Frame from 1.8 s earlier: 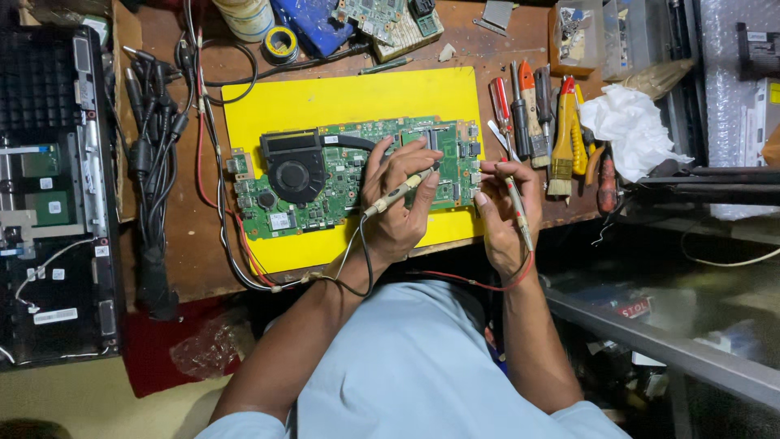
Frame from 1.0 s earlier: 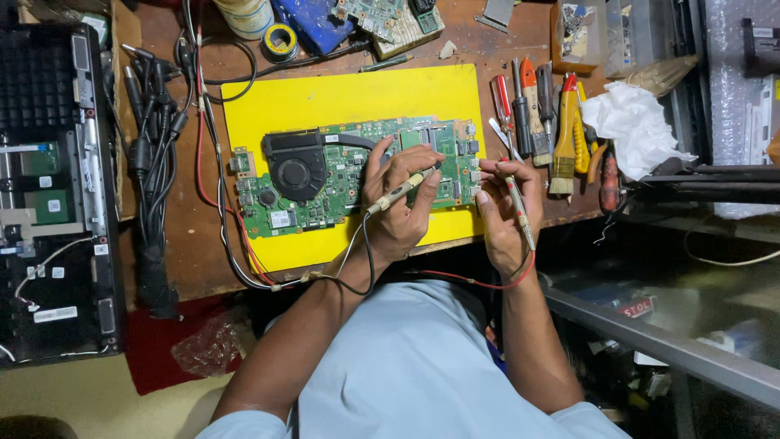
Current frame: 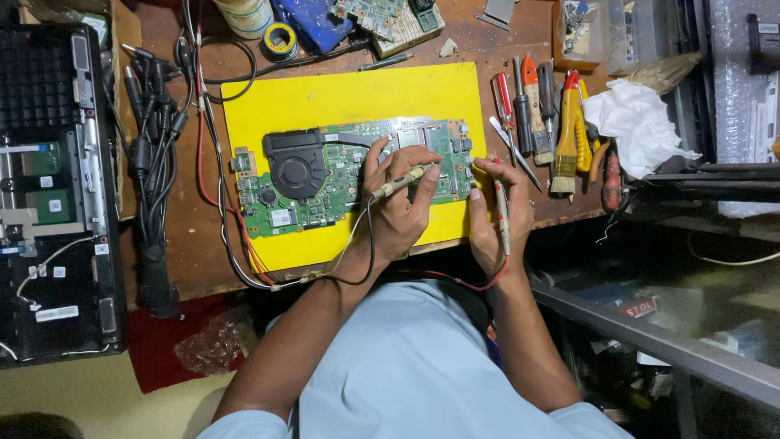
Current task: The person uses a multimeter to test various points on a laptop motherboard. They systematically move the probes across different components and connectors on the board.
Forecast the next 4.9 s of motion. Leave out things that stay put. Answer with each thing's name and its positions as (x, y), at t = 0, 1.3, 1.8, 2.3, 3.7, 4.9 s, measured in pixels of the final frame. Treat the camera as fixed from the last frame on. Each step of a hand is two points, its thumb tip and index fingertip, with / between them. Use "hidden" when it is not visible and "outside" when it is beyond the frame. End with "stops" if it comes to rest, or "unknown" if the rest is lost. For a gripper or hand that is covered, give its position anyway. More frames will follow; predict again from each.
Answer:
black-lead multimeter probe: (403, 180) (412, 178) (423, 184) (425, 184) (427, 188) (432, 194)
left hand: (436, 167)/(433, 163) (442, 171)/(435, 169) (446, 182)/(440, 179) (447, 182)/(442, 181) (455, 186)/(449, 183) (456, 197)/(447, 199)
right hand: (475, 189)/(488, 169) (480, 192)/(490, 181) (459, 192)/(463, 182) (461, 190)/(460, 183) (477, 189)/(477, 190) (476, 190)/(476, 187)

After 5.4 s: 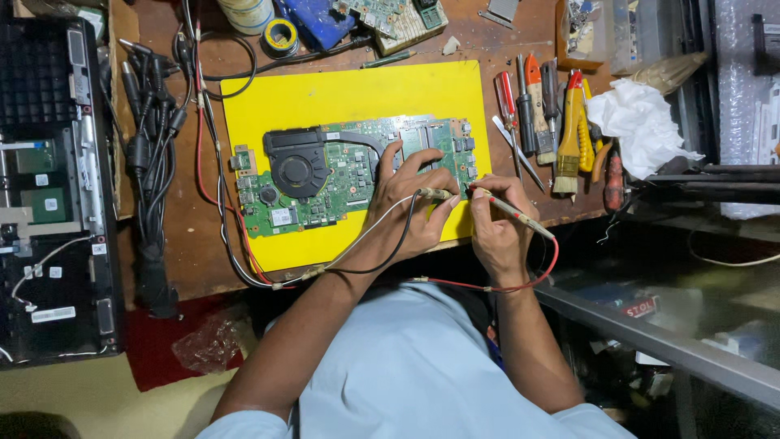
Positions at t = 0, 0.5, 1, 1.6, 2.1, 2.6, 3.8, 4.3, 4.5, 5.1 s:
black-lead multimeter probe: (435, 194) (434, 193) (434, 193) (435, 194) (408, 182) (258, 221) (256, 237) (307, 242) stops
red-lead multimeter probe: (513, 213) (511, 211) (511, 212) (530, 214) (526, 213) (518, 215) (450, 223) (437, 224) (436, 225) (430, 225)
left hand: (457, 197)/(449, 197) (458, 198)/(450, 198) (458, 198)/(450, 198) (457, 198)/(449, 198) (445, 182)/(445, 182) (304, 196)/(303, 191) (298, 210)/(299, 214) (334, 222)/(331, 225) stops
right hand: (479, 189)/(478, 188) (476, 189)/(476, 185) (478, 189)/(477, 184) (493, 187)/(489, 186) (488, 190)/(487, 192) (482, 190)/(482, 189) (412, 201)/(412, 198) (402, 203)/(408, 198) (400, 203)/(405, 200) (396, 204)/(399, 199)

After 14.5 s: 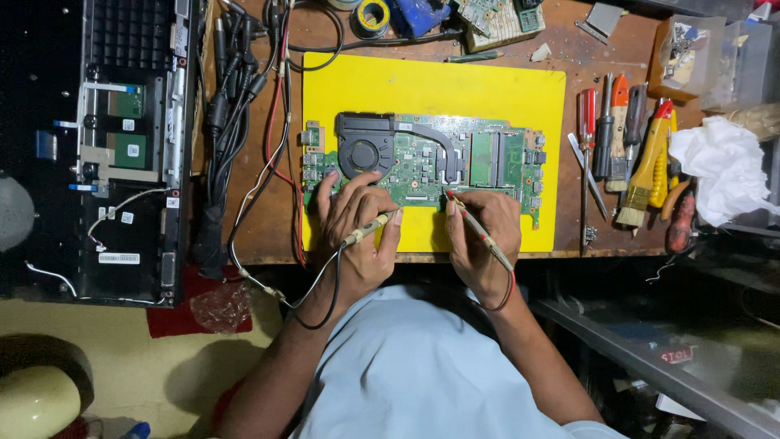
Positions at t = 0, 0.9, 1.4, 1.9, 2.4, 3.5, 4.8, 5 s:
green laptop motherboard with fan: (423, 163) (423, 163) (423, 163) (423, 163) (423, 163) (423, 163) (462, 140) (452, 137)
black-lead multimeter probe: (370, 227) (371, 228) (371, 227) (370, 226) (370, 227) (371, 225) (235, 216) (239, 195)
red-lead multimeter probe: (481, 232) (482, 233) (482, 231) (482, 231) (480, 232) (627, 231) (640, 199) (624, 180)
left hand: (399, 208)/(392, 217) (399, 208)/(392, 218) (398, 209)/(391, 218) (398, 209)/(392, 218) (398, 208)/(392, 219) (400, 210)/(392, 218) (274, 187)/(279, 173) (281, 164)/(284, 155)
right hand: (451, 205)/(458, 203) (452, 204)/(458, 205) (452, 205)/(459, 203) (452, 205)/(458, 203) (450, 204)/(458, 205) (598, 192)/(602, 187) (615, 153)/(638, 134) (591, 143)/(620, 123)

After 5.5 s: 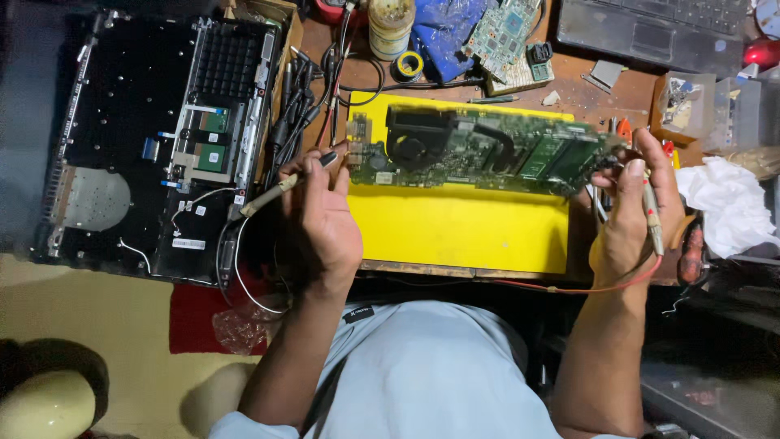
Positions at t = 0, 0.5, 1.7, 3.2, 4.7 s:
green laptop motherboard with fan: (478, 151) (465, 193) (486, 199) (462, 198) (464, 197)
black-lead multimeter probe: (288, 184) (320, 185) (336, 192) (350, 207) (354, 193)
red-lead multimeter probe: (650, 210) (595, 232) (614, 246) (567, 228) (469, 247)
left hand: (315, 168)/(311, 170) (348, 169)/(354, 170) (376, 171)/(372, 160) (358, 177)/(361, 165) (380, 178)/(390, 168)
right hand: (638, 161)/(642, 133) (573, 189)/(585, 176) (579, 211)/(616, 192) (551, 200)/(561, 176) (430, 224)/(455, 190)

